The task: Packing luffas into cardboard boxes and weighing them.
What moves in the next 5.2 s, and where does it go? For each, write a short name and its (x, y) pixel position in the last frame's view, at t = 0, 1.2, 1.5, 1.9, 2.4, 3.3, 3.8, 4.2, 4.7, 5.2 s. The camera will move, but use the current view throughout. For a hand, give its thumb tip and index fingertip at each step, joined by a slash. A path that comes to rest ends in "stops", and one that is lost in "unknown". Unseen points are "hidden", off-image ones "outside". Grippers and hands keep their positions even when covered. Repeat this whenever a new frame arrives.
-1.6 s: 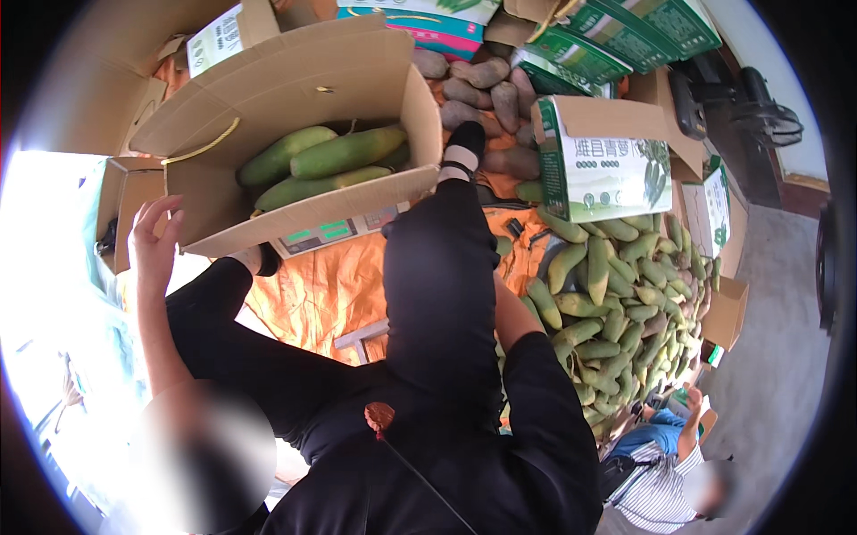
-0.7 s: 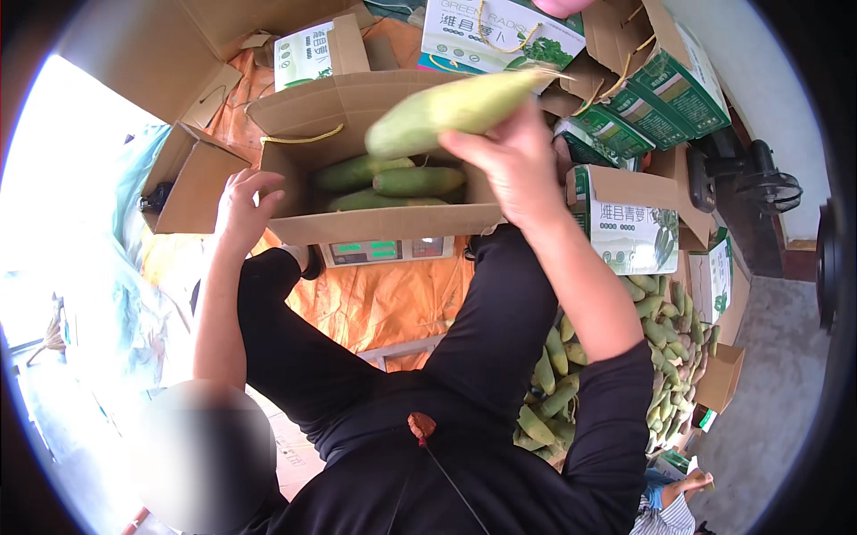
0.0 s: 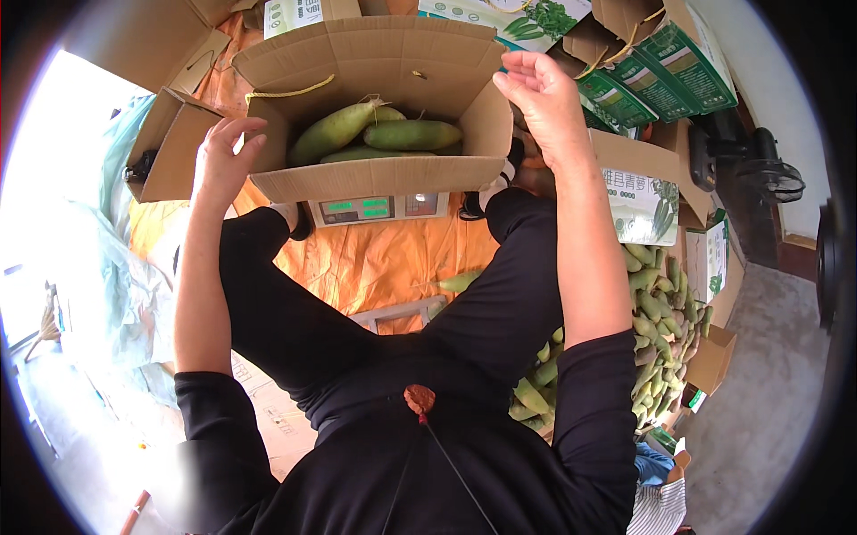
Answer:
open cardboard box with tall flaps: (375, 114) (382, 112) (372, 107) (297, 96) (148, 268) (253, 440) hidden hidden hidden hidden
white and green carton with yellow handles: (635, 190) (635, 190) (635, 190) (635, 190) (635, 190) (635, 190) (635, 190) (635, 190) (638, 190) (636, 210)
large pale green luffa: (335, 131) (338, 133) (336, 128) (275, 112) (158, 280) hidden hidden hidden hidden hidden
left hand: (259, 139)/(259, 123) (279, 152)/(257, 156) (267, 150)/(257, 148) (202, 150)/(201, 146) (146, 343)/(145, 332) (206, 418)/(202, 420) (99, 338)/(93, 330) (328, 142)/(337, 116) (332, 167)/(336, 155) (341, 160)/(347, 150)
right hand: (495, 76)/(505, 59) (505, 120)/(517, 120) (507, 112)/(515, 112) (460, 57)/(471, 68) (221, 191)/(238, 183) (191, 328)/(197, 322) (318, 88)/(323, 90) (550, 105)/(548, 103) (591, 150)/(591, 138) (611, 207)/(607, 209)

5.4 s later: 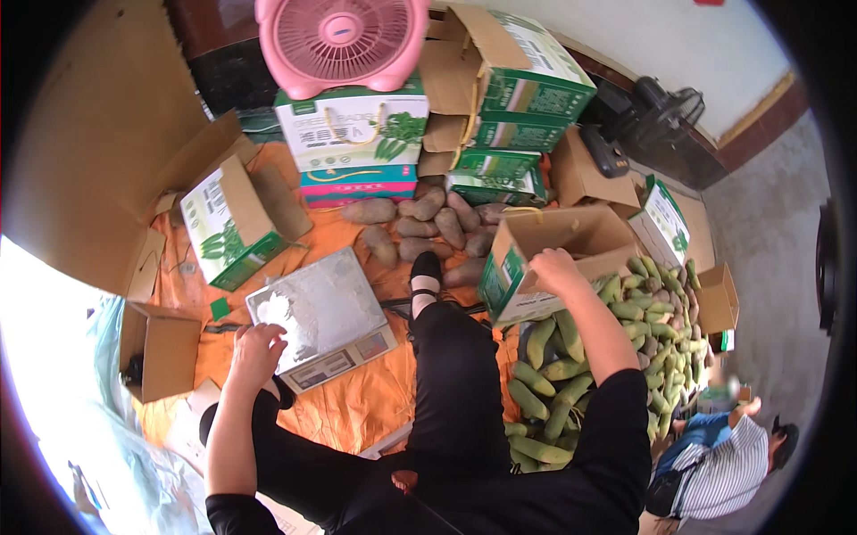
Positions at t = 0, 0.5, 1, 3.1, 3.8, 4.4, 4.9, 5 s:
white and green carton with yellow handles: (556, 261) (399, 220) (298, 302) (320, 292) (291, 311) (289, 315) (299, 316) (305, 312)
green luffa with long root: hidden hidden hidden (469, 374) (510, 272) (303, 302) (340, 319) (340, 319)
left hand: (283, 345)/(283, 336) (249, 323)/(244, 307) (216, 324)/(205, 306) (296, 354)/(293, 344) (294, 359)/(292, 354) (294, 358)/(294, 353) (287, 359)/(283, 350) (288, 358)/(285, 349)
right hand: (540, 277)/(538, 276) (387, 279)/(376, 274) (285, 344)/(288, 344) (443, 391)/(440, 386) (502, 288)/(509, 263) (322, 318)/(306, 288) (366, 283)/(354, 254) (422, 277)/(418, 256)

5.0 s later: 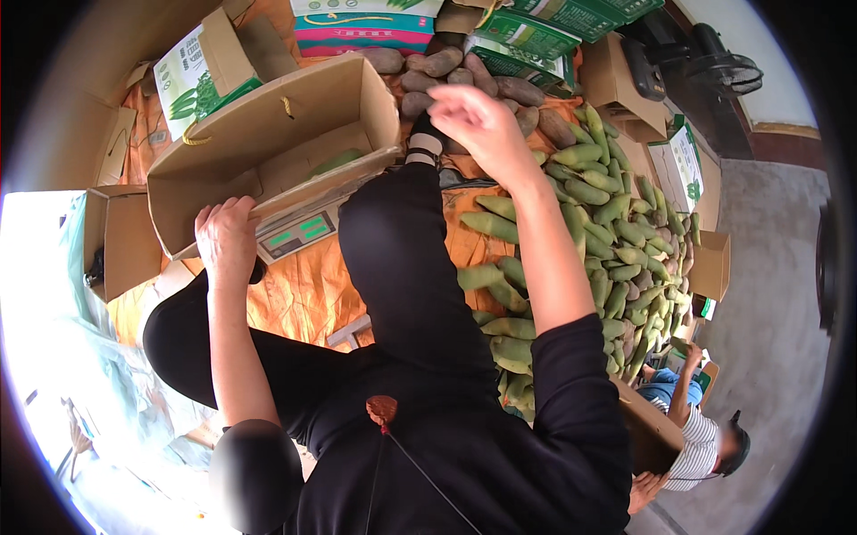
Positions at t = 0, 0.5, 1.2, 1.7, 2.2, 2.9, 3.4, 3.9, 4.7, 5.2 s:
white and green carton with open flaps: (648, 428) (648, 428) (648, 428) (648, 428) (648, 428) (532, 116) (529, 117) (512, 127) (534, 124) (550, 141)
thick green luffa: (479, 277) (479, 277) (475, 236) (513, 112) (265, 151) (311, 146) stops
right hand: (435, 122)/(432, 97) (443, 253)/(449, 261) (459, 252)/(474, 249) (526, 149)/(572, 101) (304, 154)/(281, 126) (565, 176)/(586, 169) (536, 209)/(574, 188) (488, 220)/(521, 207) (462, 190)/(468, 176) (465, 140)/(464, 141)

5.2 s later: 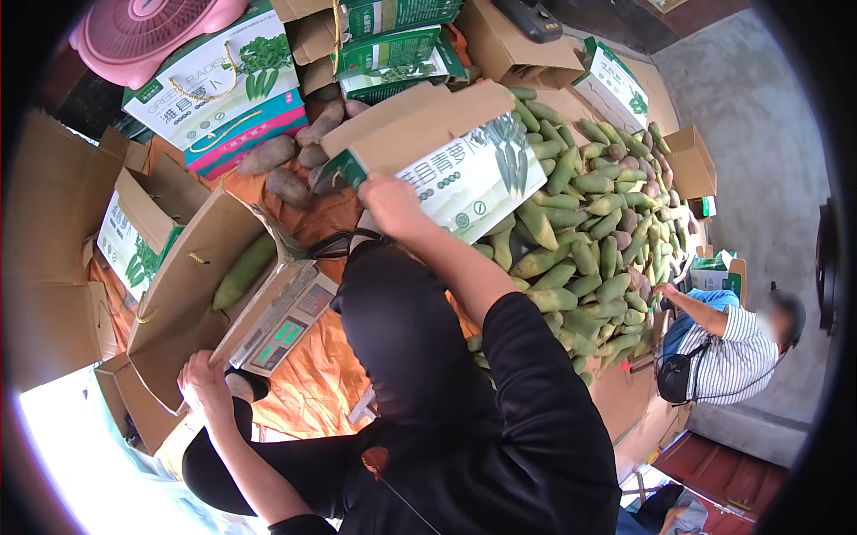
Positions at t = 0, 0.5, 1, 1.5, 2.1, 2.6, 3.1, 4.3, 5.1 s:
white and green carton with open flaps: (442, 160) (455, 163) (464, 158) stops
green luffa with thin root: hidden hidden hidden hidden (550, 286) (508, 200) (212, 279) (241, 306) (241, 306)
tapered green luffa: hidden hidden hidden hidden hidden hidden hidden (548, 283) (505, 272)
left hand: (218, 365)/(210, 358) (216, 362)/(210, 357) (215, 362)/(209, 357) (215, 359)/(207, 354) (225, 363)/(219, 358) (228, 360)/(228, 356) (229, 356)/(230, 354) (216, 365)/(209, 355) (231, 360)/(224, 351)
right hand: (370, 199)/(371, 199) (402, 216)/(396, 209) (435, 240)/(459, 205) (507, 261)/(505, 242) (542, 305)/(548, 283) (528, 219)/(536, 172) (192, 304)/(185, 275) (517, 318)/(518, 303) (514, 300)/(513, 272)

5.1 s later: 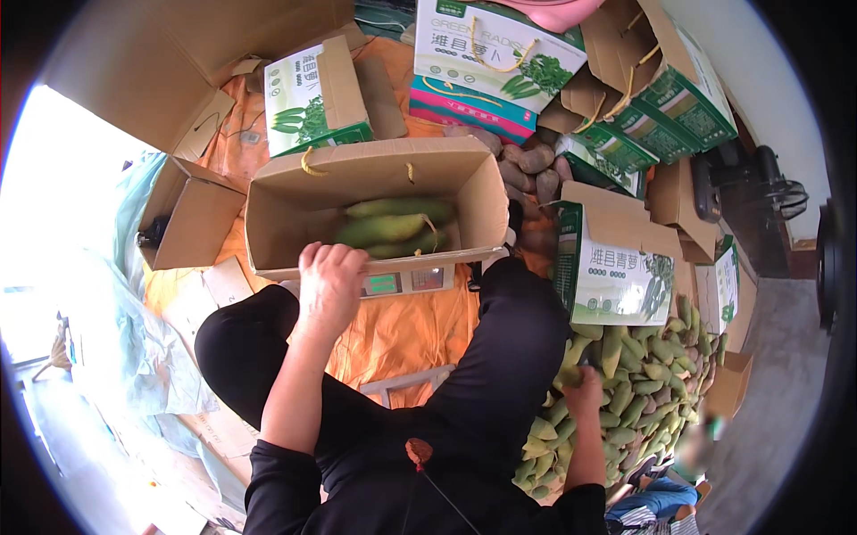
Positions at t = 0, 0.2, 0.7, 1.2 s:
tapered green luffa: (572, 368) (610, 313) (340, 218) (357, 234)
left hand: (360, 271)/(363, 260) (399, 289)/(413, 260) (409, 299)/(418, 267) (400, 299)/(413, 266)
right hand: (564, 393)/(579, 373) (608, 341)/(627, 314) (388, 219)/(372, 193) (511, 211)/(515, 178)

